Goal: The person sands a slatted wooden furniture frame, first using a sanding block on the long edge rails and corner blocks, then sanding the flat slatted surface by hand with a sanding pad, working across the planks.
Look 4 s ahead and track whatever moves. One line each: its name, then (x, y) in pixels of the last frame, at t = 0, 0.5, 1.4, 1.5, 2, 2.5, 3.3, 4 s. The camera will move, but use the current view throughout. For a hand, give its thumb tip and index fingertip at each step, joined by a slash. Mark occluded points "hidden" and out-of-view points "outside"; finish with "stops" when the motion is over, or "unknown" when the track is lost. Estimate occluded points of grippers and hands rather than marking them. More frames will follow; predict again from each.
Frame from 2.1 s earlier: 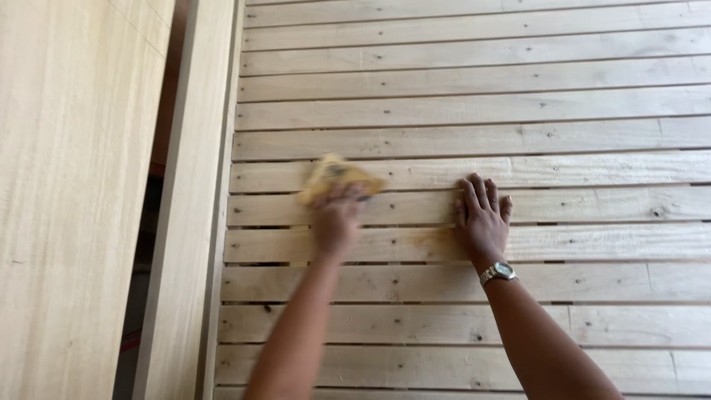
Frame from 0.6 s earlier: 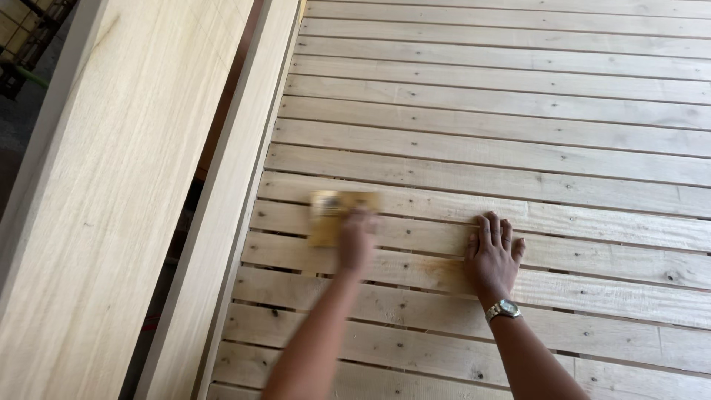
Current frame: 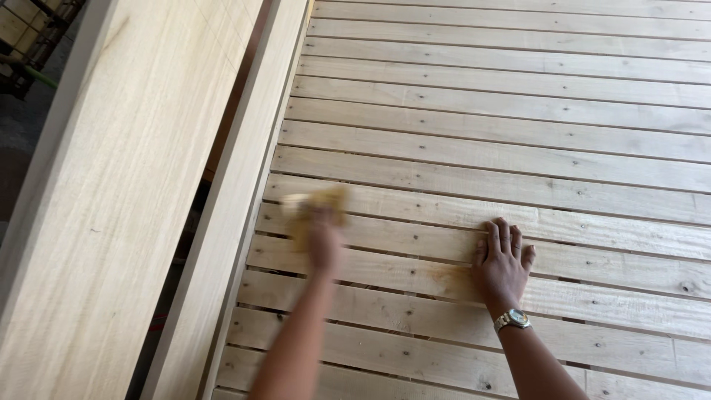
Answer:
yellow sandpaper sheet: (314, 213) (285, 189) (448, 220) (394, 213) (444, 220) (379, 208) (533, 229) (438, 221)
left hand: (334, 213)/(330, 206) (307, 186)/(305, 171) (446, 240)/(464, 225) (404, 230)/(417, 215) (455, 247)/(461, 234) (394, 234)/(399, 224) (527, 252)/(543, 241) (447, 237)/(458, 220)
right hand: (483, 241)/(493, 221) (483, 244)/(492, 223) (489, 244)/(497, 225) (489, 246)/(497, 226) (493, 249)/(507, 227) (491, 250)/(505, 228) (601, 289)/(621, 268) (587, 284)/(610, 263)

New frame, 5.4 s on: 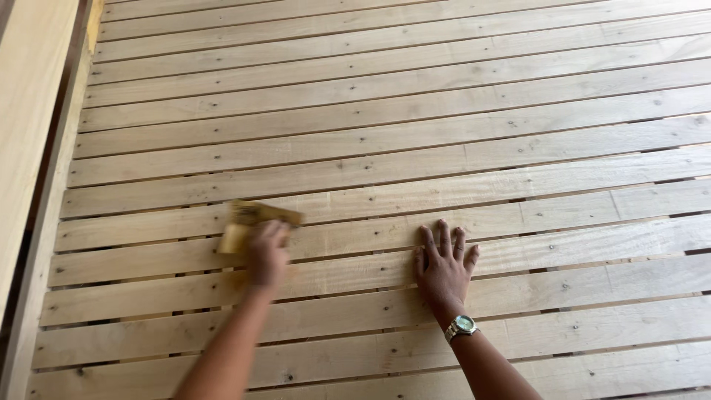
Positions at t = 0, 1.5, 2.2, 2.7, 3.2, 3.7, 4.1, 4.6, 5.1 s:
yellow sandpaper sheet: (259, 229) (464, 200) (443, 195) (226, 225) (482, 173) (358, 205) (348, 218) (476, 181) (513, 169)
left hand: (277, 242)/(287, 228) (477, 214)/(486, 205) (460, 220)/(460, 200) (269, 220)/(259, 201) (501, 196)/(509, 182) (384, 212)/(383, 190) (381, 240)/(394, 225) (496, 214)/(502, 200) (534, 205)/(541, 191)
right hand: (419, 250)/(426, 225) (503, 254)/(515, 232) (480, 232)/(508, 210) (483, 233)/(506, 213) (485, 236)/(508, 215) (483, 233)/(506, 213) (481, 234)/(504, 214) (484, 235)/(511, 215) (489, 239)/(517, 221)

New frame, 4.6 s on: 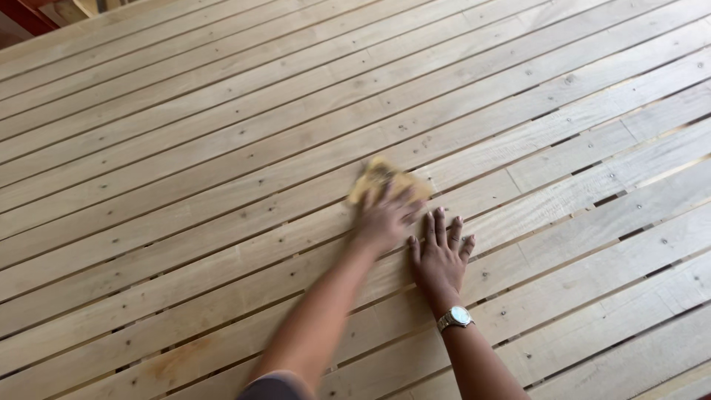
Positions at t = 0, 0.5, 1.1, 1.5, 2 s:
yellow sandpaper sheet: (389, 188) (423, 166) (429, 169) (151, 295) (278, 205)
left hand: (415, 215)/(420, 199) (450, 196)/(456, 180) (453, 197)/(459, 181) (210, 277)/(198, 249) (304, 213)/(292, 192)
right hand: (411, 238)/(432, 211) (418, 240)/(440, 216) (417, 242)/(443, 218) (394, 237)/(419, 209) (371, 240)/(392, 209)

